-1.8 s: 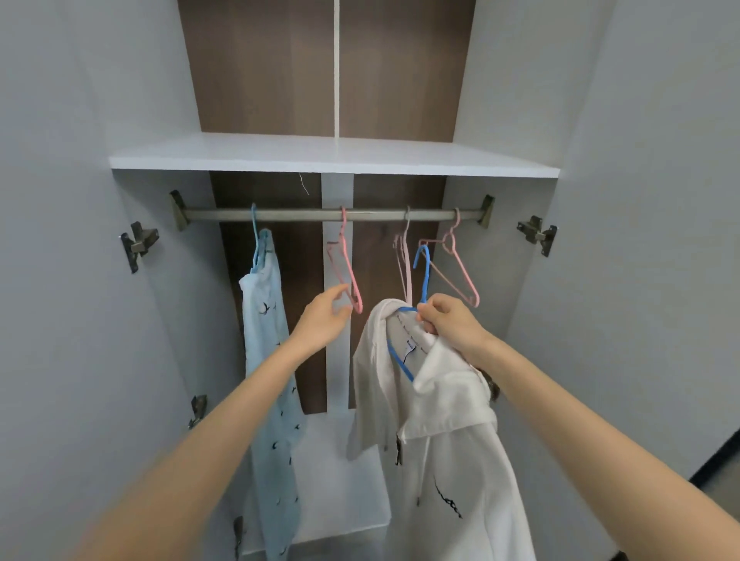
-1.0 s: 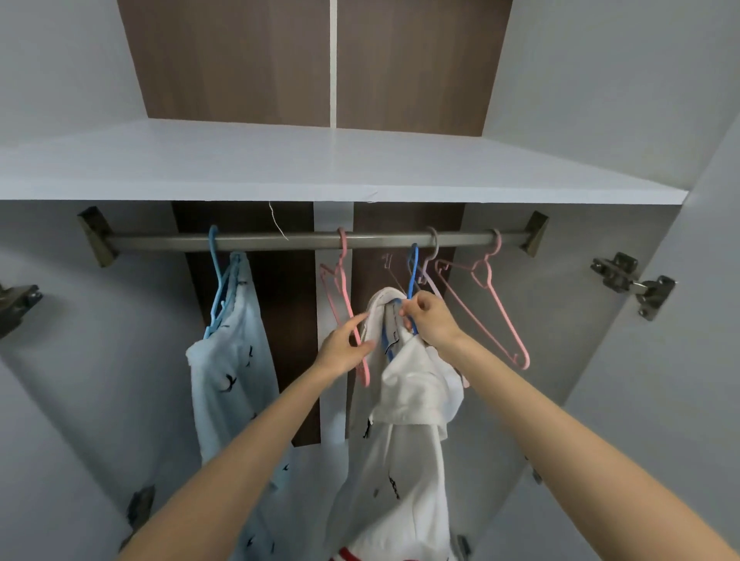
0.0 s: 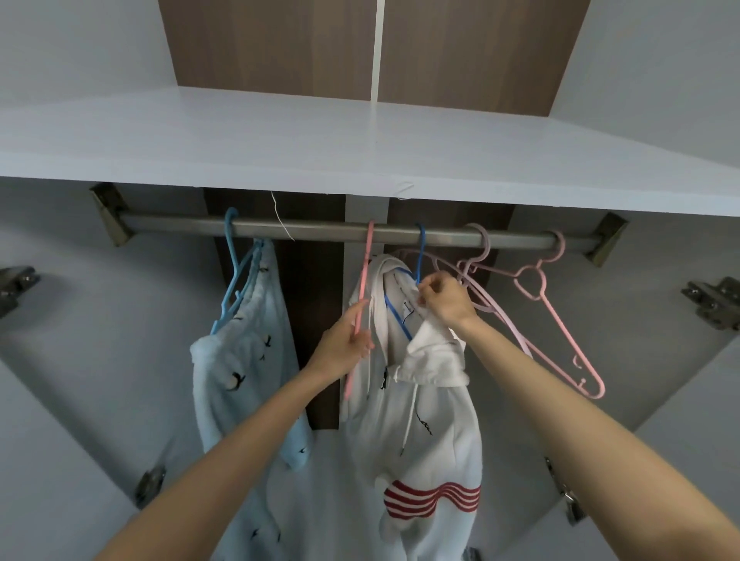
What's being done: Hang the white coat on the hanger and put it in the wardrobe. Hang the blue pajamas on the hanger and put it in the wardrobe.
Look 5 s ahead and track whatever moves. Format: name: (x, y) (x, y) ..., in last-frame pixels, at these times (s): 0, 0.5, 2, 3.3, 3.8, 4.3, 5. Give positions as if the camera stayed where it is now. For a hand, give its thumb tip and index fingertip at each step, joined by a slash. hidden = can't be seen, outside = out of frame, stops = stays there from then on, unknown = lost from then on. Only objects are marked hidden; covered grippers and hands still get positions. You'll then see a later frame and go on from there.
pink plastic hanger: (362, 291) (344, 293) hidden hidden hidden hidden hidden
left hand: (367, 328)/(370, 297) (341, 317)/(353, 314) unknown
right hand: (420, 285)/(419, 287) (431, 295)/(420, 281) outside unknown

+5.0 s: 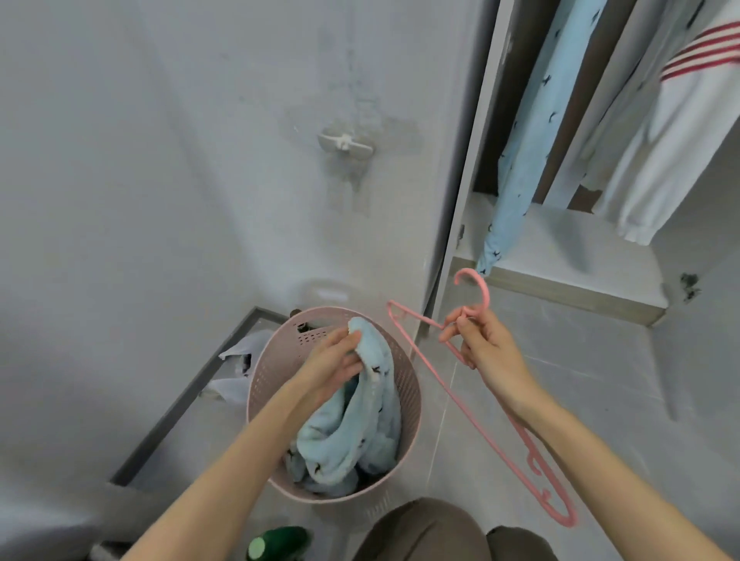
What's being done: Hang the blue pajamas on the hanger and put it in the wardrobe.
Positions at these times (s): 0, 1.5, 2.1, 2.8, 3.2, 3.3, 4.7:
pink plastic hanger: (460, 356) (529, 309) (470, 374) (443, 380) (493, 361) (485, 371) (319, 213)
light blue pajama top: (353, 411) (328, 419) (290, 433) (334, 472) (345, 462) (341, 458) (274, 431)
left hand: (361, 331)/(368, 330) (268, 278)/(268, 250) (255, 291)/(268, 268) (333, 243)/(349, 203) (360, 265)/(298, 100) (355, 261)/(324, 116) (190, 229)/(199, 216)
right hand: (459, 315)/(449, 318) (402, 200)/(428, 124) (422, 234)/(423, 269) (465, 252)/(443, 338) (543, 104)/(540, 258) (547, 103)/(525, 281) (464, 367)/(448, 347)

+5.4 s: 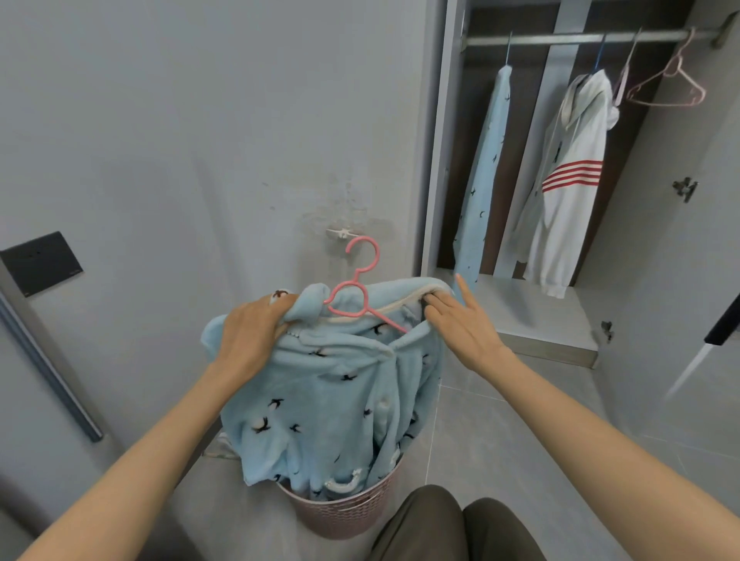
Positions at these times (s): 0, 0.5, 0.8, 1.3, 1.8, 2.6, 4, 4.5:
pink plastic hanger: (350, 312) (326, 242) (306, 220) (323, 227) (322, 197) (417, 237) (475, 210) (503, 234)
light blue pajama top: (330, 387) (334, 358) (331, 353) (336, 352) (350, 340) (399, 376) (463, 376) (492, 380)
left hand: (295, 312)/(301, 303) (277, 262)/(276, 258) (255, 250)/(252, 239) (277, 254)/(273, 249) (272, 223)/(267, 214) (337, 250)/(330, 224) (392, 220)/(374, 216) (421, 205)/(420, 204)
right hand: (442, 312)/(428, 307) (404, 245)/(389, 232) (411, 230)/(418, 212) (375, 195)/(371, 192) (381, 214)/(391, 190) (433, 238)/(446, 230) (498, 190)/(507, 206) (522, 216)/(527, 232)

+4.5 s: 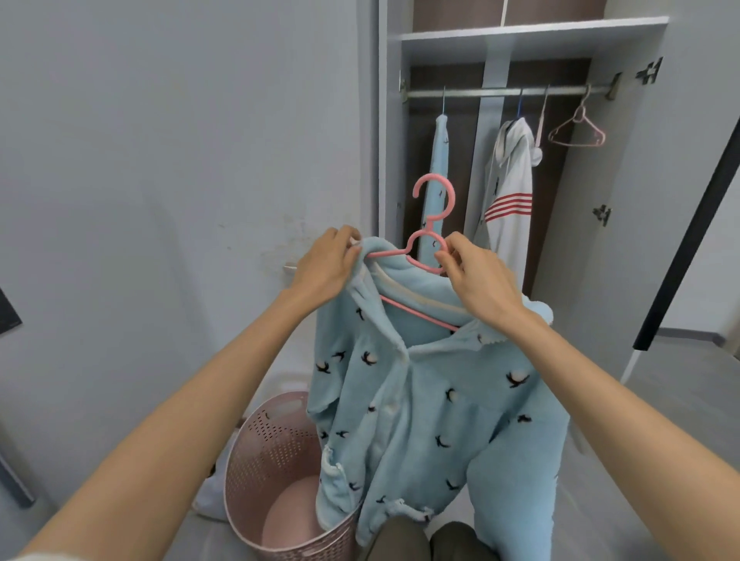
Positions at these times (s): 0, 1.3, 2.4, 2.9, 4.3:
white hooded coat with red stripes: (508, 197) (508, 197) (508, 197) (507, 206) (505, 215)
pink plastic hanger: (425, 266) (484, 103) (599, 76) (588, 87) (563, 105)
light blue pajama top: (428, 399) (476, 288) (586, 235) (585, 213) (553, 214)
left hand: (356, 244)/(356, 242) (434, 128)/(437, 114) (542, 70)/(542, 66) (533, 93)/(531, 88) (521, 114)/(519, 110)
right hand: (439, 250)/(446, 263) (496, 93)/(496, 108) (606, 77)/(604, 77) (590, 87)/(587, 94) (567, 109)/(569, 107)

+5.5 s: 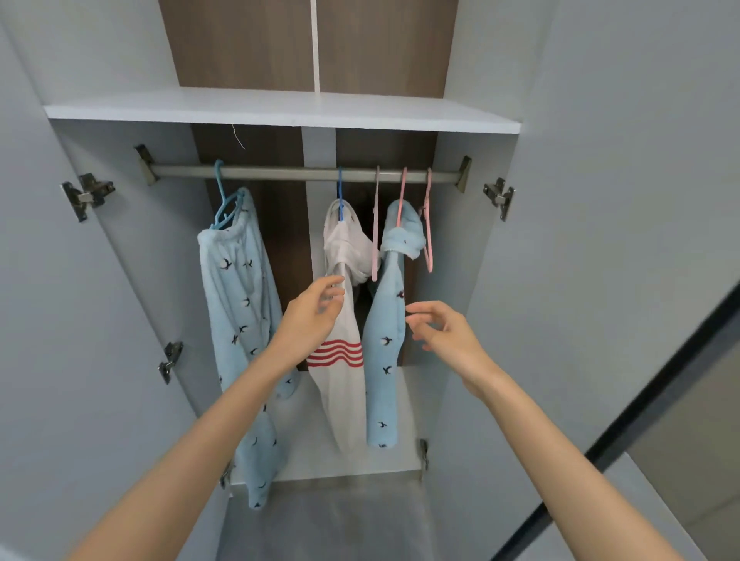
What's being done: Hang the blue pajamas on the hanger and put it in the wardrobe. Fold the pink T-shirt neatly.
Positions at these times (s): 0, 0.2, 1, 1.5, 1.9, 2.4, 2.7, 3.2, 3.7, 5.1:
left hand: (339, 294)/(343, 276) (340, 338)/(349, 316) outside outside outside outside outside unknown
right hand: (412, 320)/(404, 309) (422, 375)/(412, 361) outside outside outside outside outside unknown

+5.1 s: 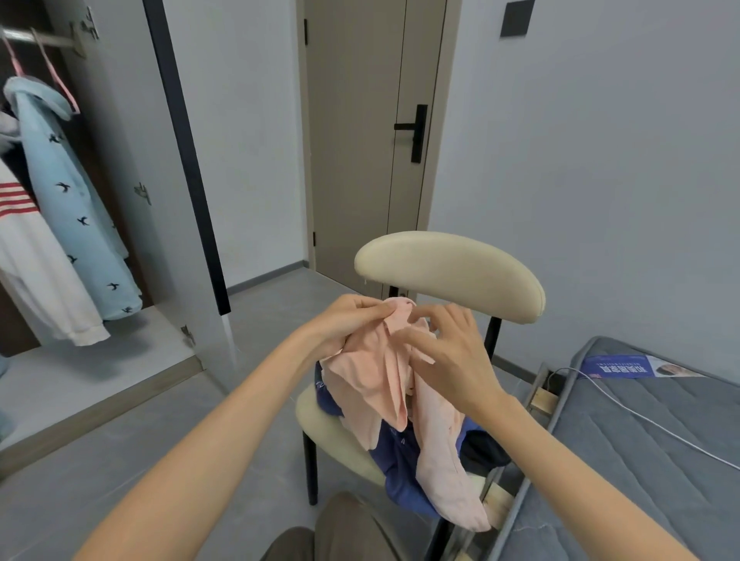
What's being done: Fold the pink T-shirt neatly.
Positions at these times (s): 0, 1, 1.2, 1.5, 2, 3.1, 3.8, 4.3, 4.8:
pink T-shirt: (399, 387) (436, 346) (425, 353) (420, 382) (449, 353) (434, 388) (491, 387) (508, 384) (479, 319)
left hand: (395, 306)/(402, 316) (385, 315)/(386, 321) (376, 295)/(377, 301) (396, 296)/(405, 297) (390, 322)/(393, 332) (411, 291)/(407, 305) (419, 403)/(402, 329) (390, 348)/(398, 338) (352, 171)/(353, 194)
right hand: (417, 337)/(402, 334) (489, 247)/(486, 257) (474, 288)/(491, 272) (414, 315)/(408, 299) (482, 235)/(477, 249) (444, 306)/(462, 319) (504, 208)/(496, 213) (558, 199)/(547, 204) (640, 151)/(624, 155)

